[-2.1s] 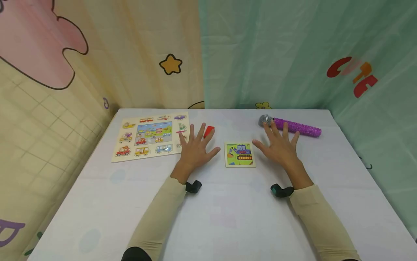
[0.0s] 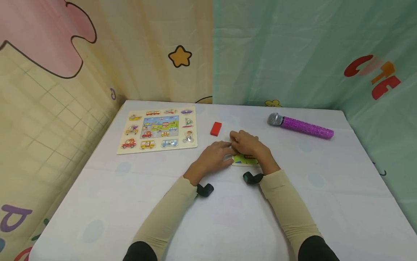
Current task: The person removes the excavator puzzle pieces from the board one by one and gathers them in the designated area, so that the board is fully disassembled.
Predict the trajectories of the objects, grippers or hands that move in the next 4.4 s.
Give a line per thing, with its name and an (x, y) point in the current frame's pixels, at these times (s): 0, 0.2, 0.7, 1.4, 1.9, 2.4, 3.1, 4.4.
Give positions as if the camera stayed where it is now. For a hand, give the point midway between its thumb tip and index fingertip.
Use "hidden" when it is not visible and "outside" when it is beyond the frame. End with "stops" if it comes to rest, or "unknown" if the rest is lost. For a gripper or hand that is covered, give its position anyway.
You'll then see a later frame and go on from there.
green corner jigsaw piece: hidden hidden (238, 143) (239, 141) (276, 141) (282, 145) stops
right hand: (232, 143) (232, 143) (233, 140) (239, 136) (278, 136) (285, 141) (284, 140) (241, 149)

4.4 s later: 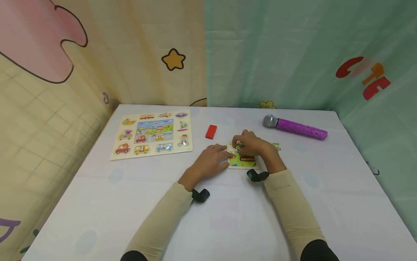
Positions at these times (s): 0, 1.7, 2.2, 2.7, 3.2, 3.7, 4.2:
green and blue jigsaw piece: (241, 147) (290, 147) stops
right hand: (236, 152) (293, 144) (295, 143) (294, 144) (290, 147) (266, 145) (248, 148)

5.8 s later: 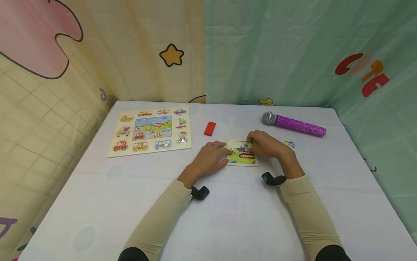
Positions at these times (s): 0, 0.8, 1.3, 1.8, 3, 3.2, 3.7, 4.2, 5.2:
green corner jigsaw piece with blue patch: (250, 145) (308, 145) (305, 145) stops
green and orange jigsaw piece: (235, 152) (235, 152) (235, 152) (235, 152) (235, 152) (234, 151) (235, 150) (252, 142) (278, 156)
right hand: (248, 147) (310, 140) (307, 141) (300, 132) (236, 151) (235, 151) (237, 150) (258, 141) (281, 154)

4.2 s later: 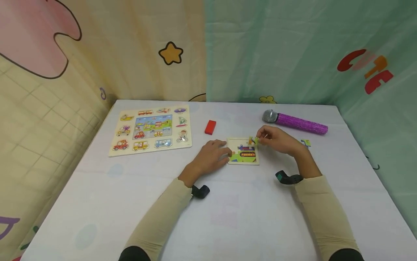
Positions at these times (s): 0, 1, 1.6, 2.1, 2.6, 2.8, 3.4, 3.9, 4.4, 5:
green and orange jigsaw piece: (253, 141) (279, 155) stops
right hand: (259, 140) (282, 152) (284, 152) (275, 148) (243, 150) stops

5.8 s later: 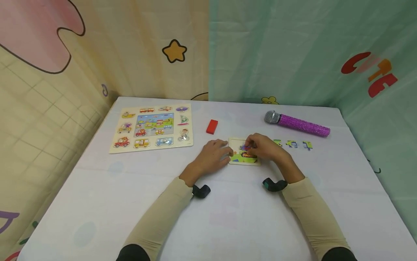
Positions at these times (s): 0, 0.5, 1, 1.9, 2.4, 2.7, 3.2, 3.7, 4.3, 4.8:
purple and red center jigsaw piece: (244, 149) (245, 149) (255, 138) (297, 155) stops
right hand: (246, 150) (247, 149) (259, 137) (298, 154) (297, 154) (297, 153) (296, 151) (255, 150) stops

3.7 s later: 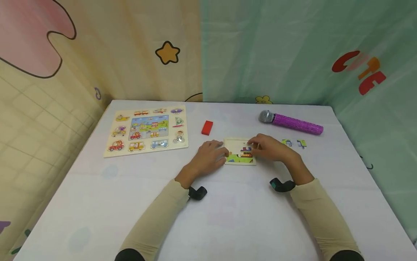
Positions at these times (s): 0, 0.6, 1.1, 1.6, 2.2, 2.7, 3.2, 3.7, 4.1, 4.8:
purple, red and green edge jigsaw piece: (247, 151) (246, 151) (247, 150) (265, 141) (304, 155) stops
right hand: (250, 150) (248, 152) (249, 149) (268, 139) (306, 151) (306, 152) (307, 153) (298, 147) (244, 153) (234, 158)

